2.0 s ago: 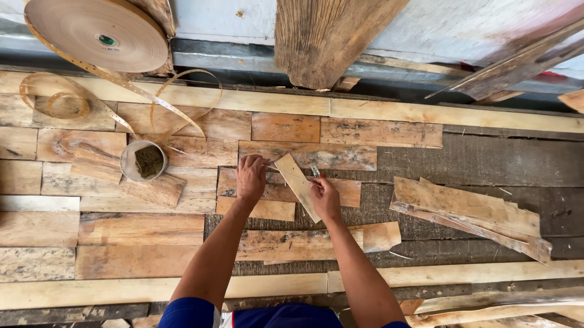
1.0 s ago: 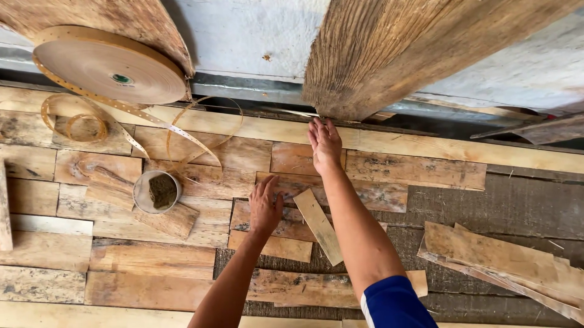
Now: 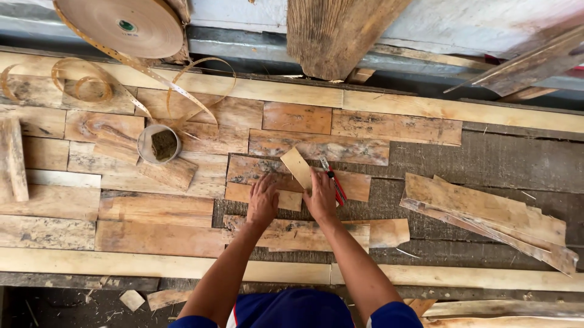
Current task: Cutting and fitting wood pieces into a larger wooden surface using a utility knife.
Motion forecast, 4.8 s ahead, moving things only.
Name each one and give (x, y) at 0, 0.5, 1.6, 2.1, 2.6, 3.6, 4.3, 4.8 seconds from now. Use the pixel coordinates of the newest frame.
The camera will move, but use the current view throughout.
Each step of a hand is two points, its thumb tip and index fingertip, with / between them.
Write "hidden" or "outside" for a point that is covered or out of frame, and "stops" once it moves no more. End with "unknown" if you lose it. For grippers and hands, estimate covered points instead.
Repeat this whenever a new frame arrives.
red utility knife: (334, 181) (334, 186) (317, 209) (316, 206) (316, 210) (314, 212) (309, 221) (321, 226)
pale rectangular veneer strip: (303, 174) (302, 216) (302, 217) (303, 217) (301, 217) (299, 216) (291, 212) (295, 221)
left hand: (276, 193)/(278, 180) (277, 195)/(276, 182) (276, 206)/(280, 186) (279, 204)/(274, 183) (275, 208)/(275, 189) (274, 209)/(275, 190) (271, 213)/(271, 199) (267, 212)/(269, 199)
right hand: (306, 189)/(314, 166) (316, 191)/(323, 175) (320, 208)/(318, 190) (319, 206)/(318, 189) (319, 207)/(317, 189) (317, 209)/(314, 192) (297, 229)/(312, 208) (314, 218)/(319, 215)

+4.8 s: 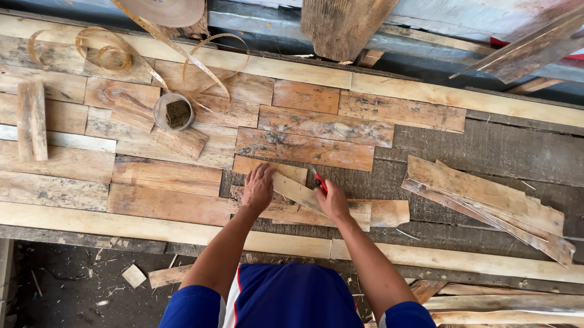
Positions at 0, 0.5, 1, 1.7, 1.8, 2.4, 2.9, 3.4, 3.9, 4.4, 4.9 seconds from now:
red utility knife: (321, 183) (314, 169) (316, 168) (317, 169) (317, 169) (316, 190) (338, 189) (346, 175) (313, 179) (309, 175) (304, 173)
pale rectangular veneer strip: (297, 192) (293, 190) (293, 190) (294, 191) (294, 191) (297, 193) (325, 190) (351, 166) stops
left hand: (270, 180)/(273, 168) (271, 184)/(270, 170) (273, 184)/(275, 170) (274, 185)/(277, 171) (273, 185)/(277, 170) (272, 182)/(277, 170) (273, 183)/(276, 168) (285, 185)/(288, 169) (292, 185)/(293, 167) stops
right hand: (315, 190)/(321, 188) (308, 174)/(311, 173) (309, 173)/(310, 172) (310, 174)/(309, 171) (310, 173)/(309, 171) (302, 207)/(320, 198) (329, 201)/(340, 187) (343, 178)/(349, 172) (311, 190)/(321, 169) (303, 192)/(314, 169) (298, 191)/(311, 168)

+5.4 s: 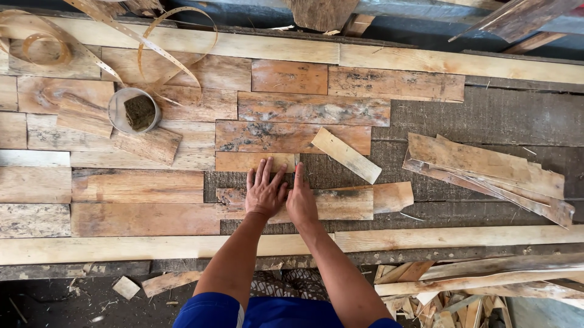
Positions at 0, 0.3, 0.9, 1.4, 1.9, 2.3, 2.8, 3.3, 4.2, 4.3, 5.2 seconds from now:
red utility knife: (297, 169) (297, 169) (298, 168) (298, 169) hidden hidden hidden (300, 181) (297, 172) stops
right hand: (291, 190)/(304, 163) (289, 188)/(304, 161) (290, 188)/(306, 162) (290, 189)/(303, 162) (290, 192)/(304, 164) (290, 196)/(304, 168) (291, 208)/(303, 183) (296, 198)/(308, 171) (294, 188)/(305, 161) stops

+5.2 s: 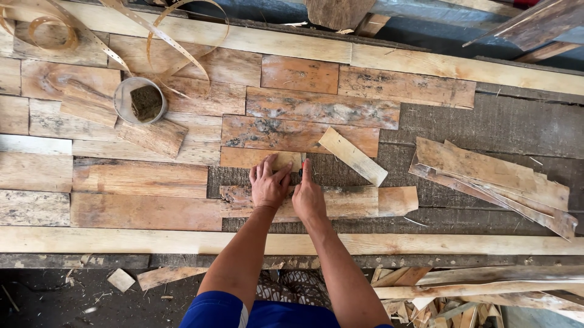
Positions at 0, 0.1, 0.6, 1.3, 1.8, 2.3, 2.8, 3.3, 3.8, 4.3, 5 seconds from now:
right hand: (298, 184)/(313, 158) (299, 183)/(312, 158) (299, 186)/(310, 160) (301, 207)/(308, 183) (305, 188)/(316, 162) (302, 187)/(311, 161) (301, 186)/(312, 161) (301, 191)/(310, 165) (306, 208)/(312, 185) (302, 186)/(312, 159) (300, 197)/(310, 169)

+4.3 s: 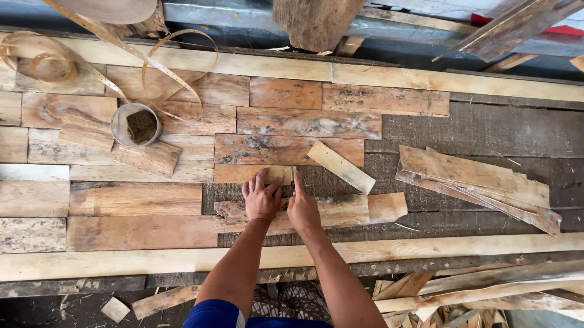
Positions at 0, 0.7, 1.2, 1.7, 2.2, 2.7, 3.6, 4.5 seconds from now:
right hand: (292, 196)/(300, 169) (290, 207)/(298, 180) (295, 214)/(301, 191) (292, 198)/(301, 171) (291, 197)/(300, 171) (291, 213)/(299, 188) (291, 198)/(301, 172) (291, 216)/(299, 189)

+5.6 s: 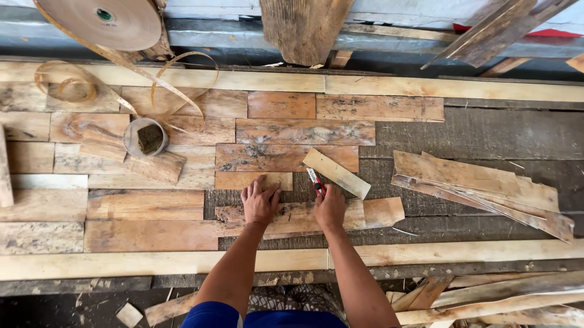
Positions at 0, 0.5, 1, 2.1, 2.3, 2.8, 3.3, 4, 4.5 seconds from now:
red utility knife: (317, 183) (321, 194) (321, 194) hidden hidden hidden hidden (317, 189) (345, 185)
small veneer offcut: hidden (290, 183) (290, 182) (268, 134) (259, 99) hidden hidden hidden hidden
left hand: (279, 192)/(278, 184) (275, 199)/(279, 185) (269, 201)/(276, 185) (243, 159)/(243, 147) (238, 146)/(238, 133) (232, 148)/(236, 136) (242, 180)/(238, 157) (262, 197)/(261, 180) (280, 208)/(277, 190)
right hand: (319, 195)/(326, 187) (288, 188)/(297, 178) (286, 181)/(293, 179) (271, 134)/(272, 134) (262, 98)/(261, 101) (258, 75)/(258, 71) (306, 157)/(311, 150) (316, 198)/(323, 186) (337, 196)/(353, 179)

